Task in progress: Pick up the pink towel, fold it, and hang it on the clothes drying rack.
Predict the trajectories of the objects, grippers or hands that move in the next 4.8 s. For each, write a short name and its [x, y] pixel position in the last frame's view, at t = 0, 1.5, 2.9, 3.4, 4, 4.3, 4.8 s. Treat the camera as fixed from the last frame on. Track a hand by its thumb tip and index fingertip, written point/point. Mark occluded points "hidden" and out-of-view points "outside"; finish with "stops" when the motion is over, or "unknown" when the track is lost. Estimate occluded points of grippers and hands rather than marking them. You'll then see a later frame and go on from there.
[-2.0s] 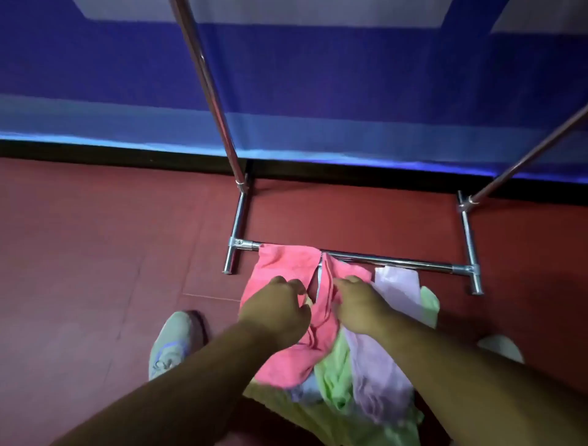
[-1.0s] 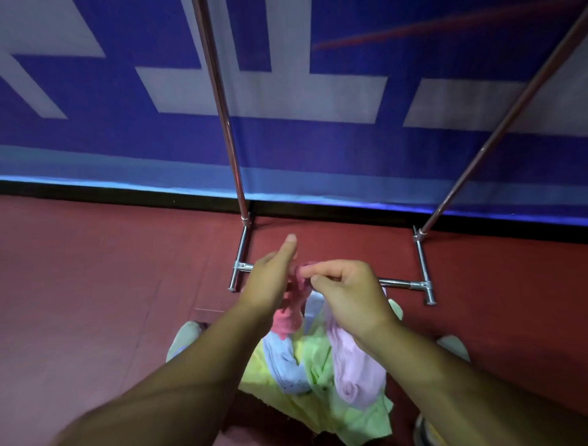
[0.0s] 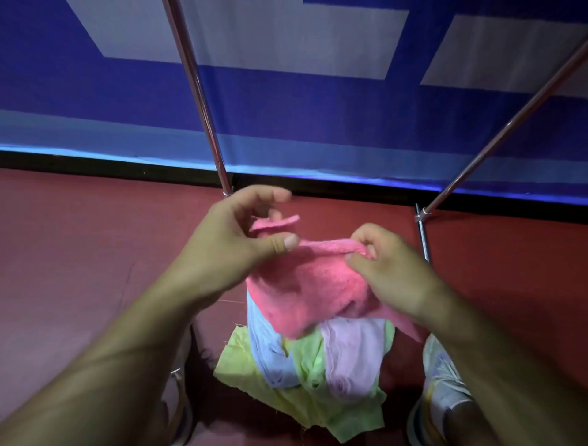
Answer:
bright pink towel: [312, 285] [324, 239] outside hidden hidden hidden hidden
left hand: [300, 243]/[291, 204] [350, 279]/[333, 224] [229, 240]/[241, 223] unknown
right hand: [348, 256]/[352, 256] [357, 249]/[338, 210] [382, 233]/[381, 237] unknown

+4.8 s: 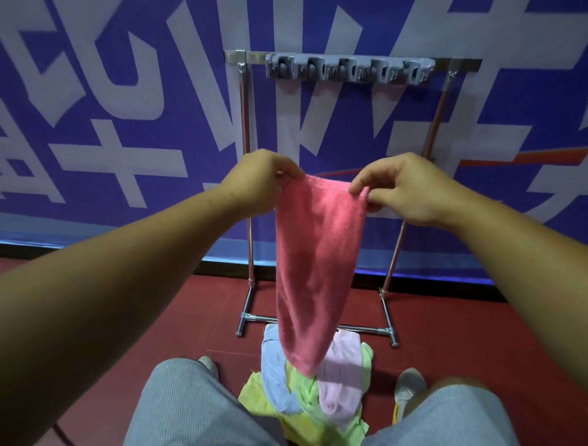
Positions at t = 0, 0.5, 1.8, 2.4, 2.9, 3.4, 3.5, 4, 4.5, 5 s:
bright pink towel: [314, 262] [316, 296] [302, 265] [304, 293] [312, 267] [317, 263] [317, 263] [328, 244] [293, 288] [256, 211]
left hand: [283, 174]/[304, 171] [330, 180]/[326, 168] [259, 178]/[285, 179] [313, 182]/[323, 178] [301, 173]/[313, 167] [304, 153]/[322, 147] [304, 154]/[319, 144] [309, 324]/[315, 320] [299, 251]/[305, 262] [266, 140]/[273, 154]
right hand: [369, 197]/[350, 195] [325, 185]/[329, 175] [338, 184]/[327, 188] [310, 182]/[326, 170] [319, 182]/[329, 174] [320, 178]/[332, 148] [323, 174]/[327, 166] [330, 133]/[334, 125] [328, 182]/[320, 155] [272, 138]/[264, 151]

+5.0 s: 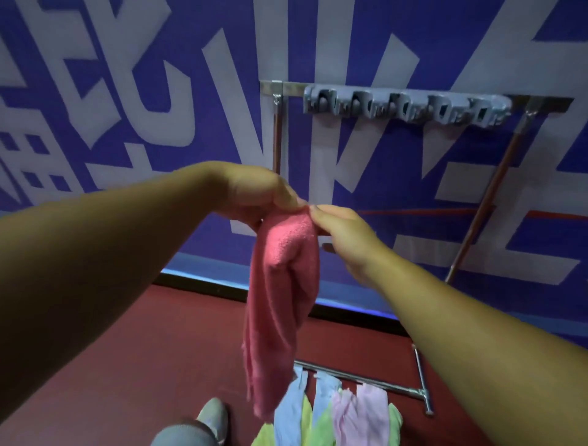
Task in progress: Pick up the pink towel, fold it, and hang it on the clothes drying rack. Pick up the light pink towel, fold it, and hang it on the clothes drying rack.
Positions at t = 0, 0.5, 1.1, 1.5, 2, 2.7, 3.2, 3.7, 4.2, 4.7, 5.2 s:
bright pink towel: [280, 290] [292, 178] [303, 142] [307, 158] [315, 265] [315, 265] [315, 265] [315, 265] [315, 265] [315, 265] hidden
light pink towel: [361, 416] [361, 416] [361, 416] [361, 416] [361, 416] [361, 416] [361, 416] [360, 424] [328, 378] [332, 378] [326, 363]
left hand: [299, 209]/[306, 227] [287, 127]/[293, 137] [307, 81]/[304, 91] [305, 95]/[309, 93] [292, 116]/[305, 96] [319, 370]/[326, 358] [319, 403]/[324, 398] [315, 405]/[319, 401] [320, 361]/[328, 373] [334, 362]/[350, 344] [312, 341]/[331, 322]
right hand: [307, 207]/[295, 222] [285, 135]/[284, 136] [317, 87]/[314, 86] [328, 102]/[321, 104] [333, 131]/[326, 126] [353, 382]/[346, 381] [339, 425]/[335, 420] [335, 423]/[332, 424] [340, 374]/[336, 367] [342, 368]/[330, 340] [333, 367]/[340, 357]

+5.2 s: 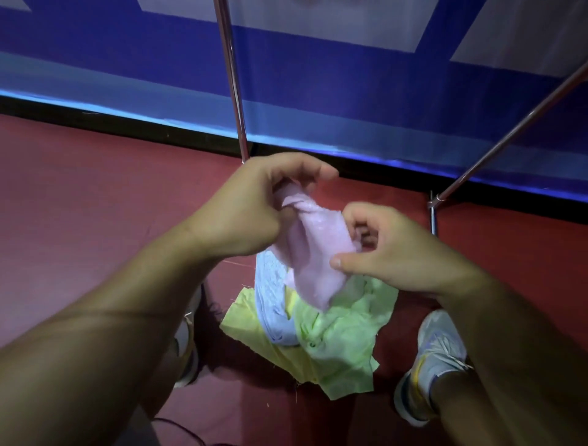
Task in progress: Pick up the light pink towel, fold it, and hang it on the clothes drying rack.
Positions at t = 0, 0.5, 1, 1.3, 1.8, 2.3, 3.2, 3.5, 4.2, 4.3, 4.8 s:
light pink towel: [317, 248] [309, 252] [301, 258] [318, 247] [304, 251] [308, 242] [317, 254] [310, 261] [317, 281] [316, 281] [309, 254]
left hand: [292, 216]/[334, 178] [262, 187]/[296, 182] [294, 197]/[328, 193] [273, 208]/[302, 184] [228, 194]/[255, 190] [274, 188]/[273, 180] [316, 221]/[326, 223] [309, 223]/[319, 226] [322, 251]/[334, 254] [318, 250]/[330, 252] [282, 225]/[295, 226]
right hand: [331, 262]/[346, 243] [339, 278]/[338, 270] [311, 252]/[306, 227] [361, 208]/[362, 216] [378, 282]/[380, 280] [362, 234]/[348, 226] [350, 243]/[340, 249] [327, 265]/[310, 250] [351, 286]/[332, 257] [359, 291]/[340, 266] [355, 257]/[342, 237]

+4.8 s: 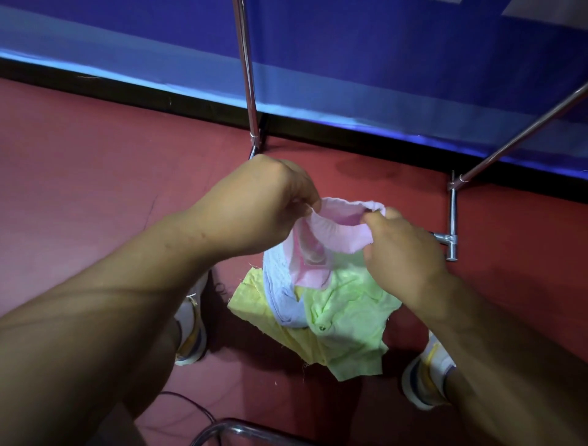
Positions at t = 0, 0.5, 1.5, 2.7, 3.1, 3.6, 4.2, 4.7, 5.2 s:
left hand: [302, 208]/[317, 209] [289, 190]/[307, 191] [299, 197]/[313, 199] unknown
right hand: [377, 244]/[363, 221] [366, 242]/[354, 231] [355, 239]/[359, 240] unknown

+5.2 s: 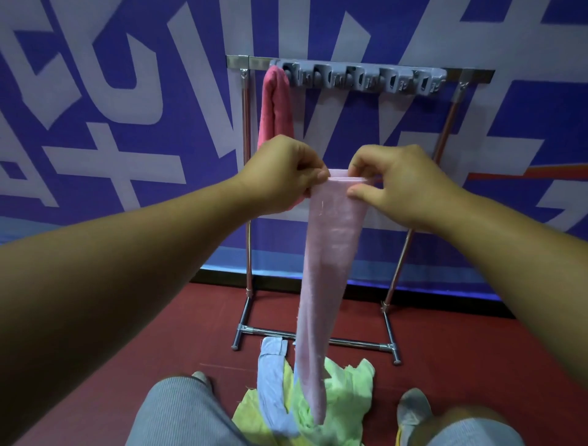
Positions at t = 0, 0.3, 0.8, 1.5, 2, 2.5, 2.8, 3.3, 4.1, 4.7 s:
light pink towel: [326, 280] [332, 268] [334, 261] [322, 268] [312, 195] [322, 124] [307, 116] [313, 124] [303, 136] [317, 135]
left hand: [325, 172]/[325, 179] [325, 147]/[338, 137] [337, 206]/[330, 182] [312, 246]/[318, 256] [335, 122]/[334, 142] [320, 82]/[310, 92] [319, 50]/[317, 56] [313, 60]/[305, 64] [300, 87]/[300, 78] [302, 100]/[296, 77]
right hand: [345, 191]/[350, 181] [355, 170]/[356, 132] [349, 137]/[347, 135] [397, 160]/[399, 135] [345, 113]/[328, 134] [327, 80]/[328, 95] [326, 59]/[329, 69] [323, 74]/[327, 74] [309, 101]/[313, 89] [327, 93]/[323, 87]

